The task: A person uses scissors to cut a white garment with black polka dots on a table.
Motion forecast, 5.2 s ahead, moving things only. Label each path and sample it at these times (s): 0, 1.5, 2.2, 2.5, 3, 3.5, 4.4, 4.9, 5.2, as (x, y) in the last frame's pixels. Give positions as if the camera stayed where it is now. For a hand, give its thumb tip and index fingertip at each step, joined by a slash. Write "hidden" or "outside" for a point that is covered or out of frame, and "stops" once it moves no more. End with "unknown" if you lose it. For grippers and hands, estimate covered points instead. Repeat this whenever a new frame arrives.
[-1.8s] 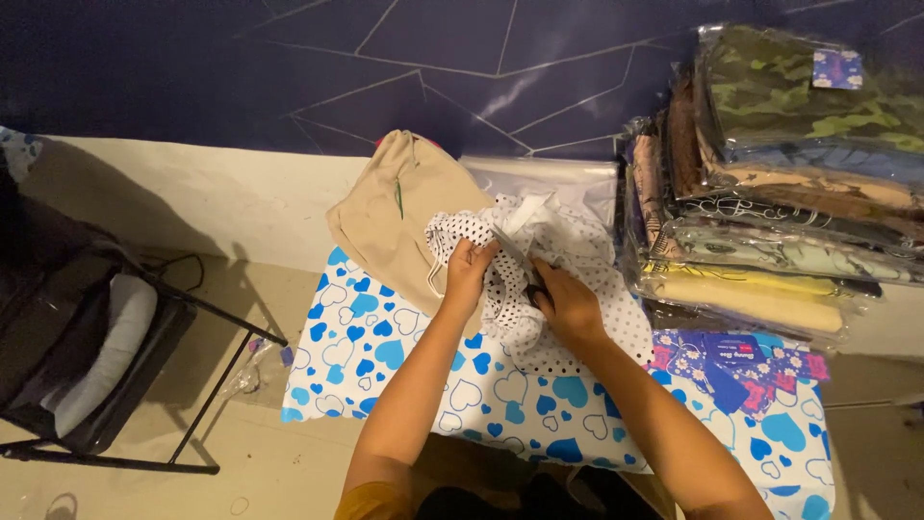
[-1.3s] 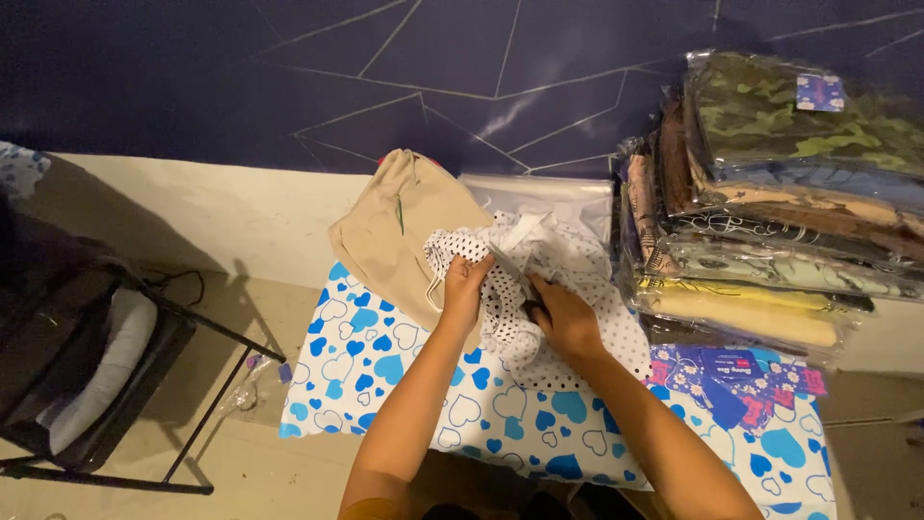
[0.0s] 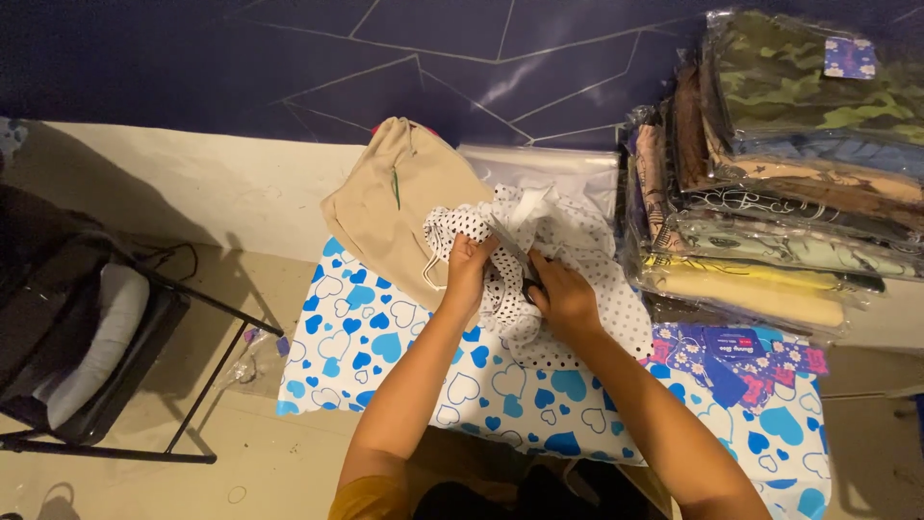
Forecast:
black-handled scissors: (521, 261) (521, 263) (522, 260) (524, 260) (523, 260) (553, 258) (539, 263) stops
right hand: (529, 284)/(533, 252) (532, 284)/(532, 253) (535, 287)/(533, 254) (535, 288)/(535, 253) (535, 289)/(534, 256) (546, 286)/(560, 246) (539, 288)/(547, 251) stops

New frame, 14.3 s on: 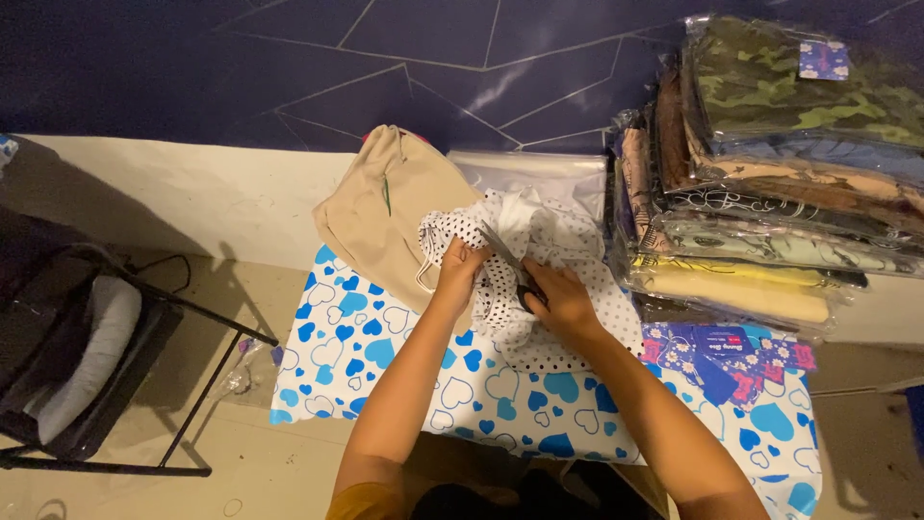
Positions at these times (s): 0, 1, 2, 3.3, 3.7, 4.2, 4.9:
black-handled scissors: (515, 266) (518, 265) (524, 256) (516, 280) (540, 253) (523, 259) (531, 257)
right hand: (525, 292)/(524, 259) (528, 292)/(529, 257) (532, 288)/(535, 253) (513, 296)/(516, 271) (542, 283)/(548, 253) (532, 292)/(535, 255) (538, 288)/(539, 250)

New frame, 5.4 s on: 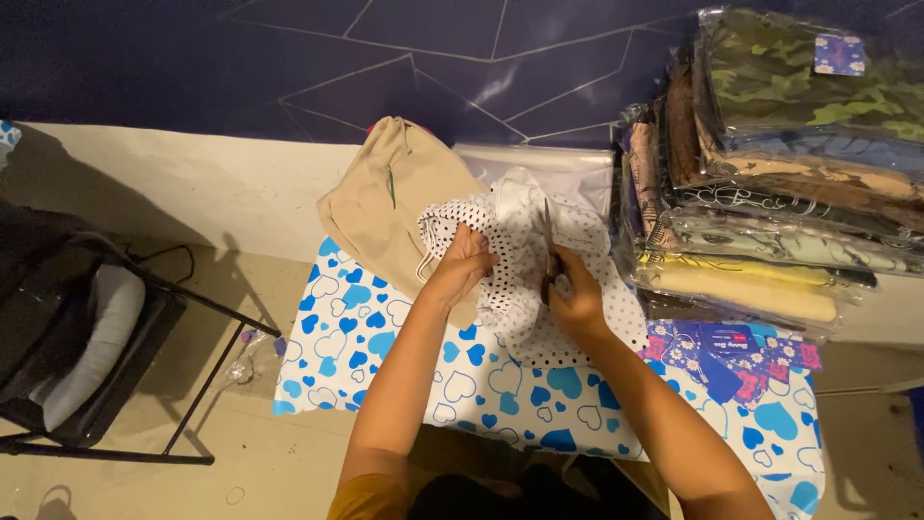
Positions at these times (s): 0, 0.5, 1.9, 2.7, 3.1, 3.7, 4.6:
black-handled scissors: (550, 253) (555, 264) (526, 258) (526, 259) (532, 267) (532, 268) (530, 255)
left hand: (492, 265)/(480, 220) (483, 251)/(468, 213) (500, 239)/(479, 202) (497, 246)/(491, 225) (499, 248)/(487, 220) (497, 247)/(487, 219) (501, 246)/(501, 245)
right hand: (549, 279)/(553, 244) (550, 284)/(558, 250) (535, 289)/(538, 255) (534, 287)/(534, 257) (533, 286)/(533, 255) (520, 292)/(528, 262) (541, 289)/(540, 250)

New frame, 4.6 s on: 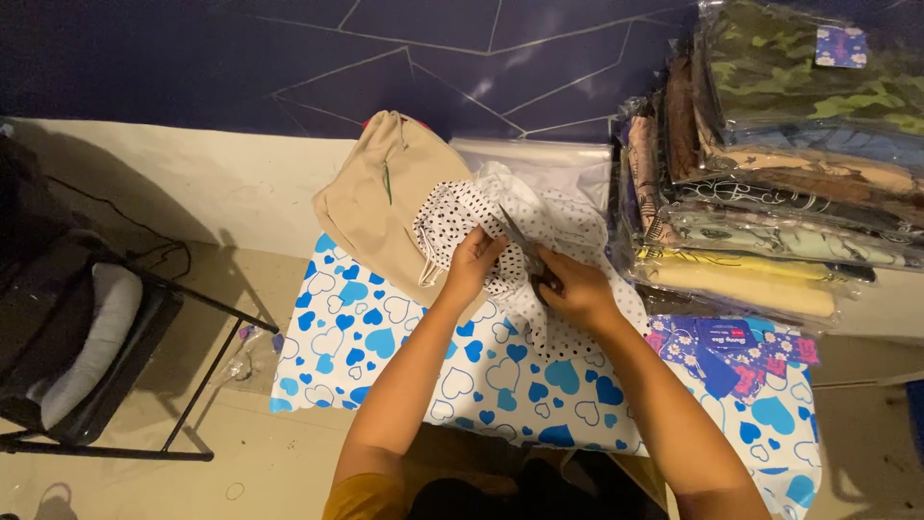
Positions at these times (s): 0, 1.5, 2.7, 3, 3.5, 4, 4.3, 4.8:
black-handled scissors: (528, 251) (531, 255) (540, 267) (588, 248) (572, 252) (555, 259) (537, 269) (540, 269)
white polka dot garment: (527, 257) (527, 257) (526, 252) (499, 251) (488, 267) (488, 260) stops
left hand: (500, 242)/(500, 241) (497, 240)/(496, 226) (471, 227)/(472, 212) (375, 206)/(384, 199) (464, 308)/(464, 308) (458, 241)/(466, 254) (451, 220)/(449, 208) (473, 231)/(470, 232)
right hand: (540, 285)/(538, 245) (547, 279)/(536, 239) (522, 285)/(539, 252) (593, 230)/(584, 231) (545, 269)/(559, 246) (542, 281)/(550, 248) (539, 291)/(543, 252) (542, 279)/(542, 244)

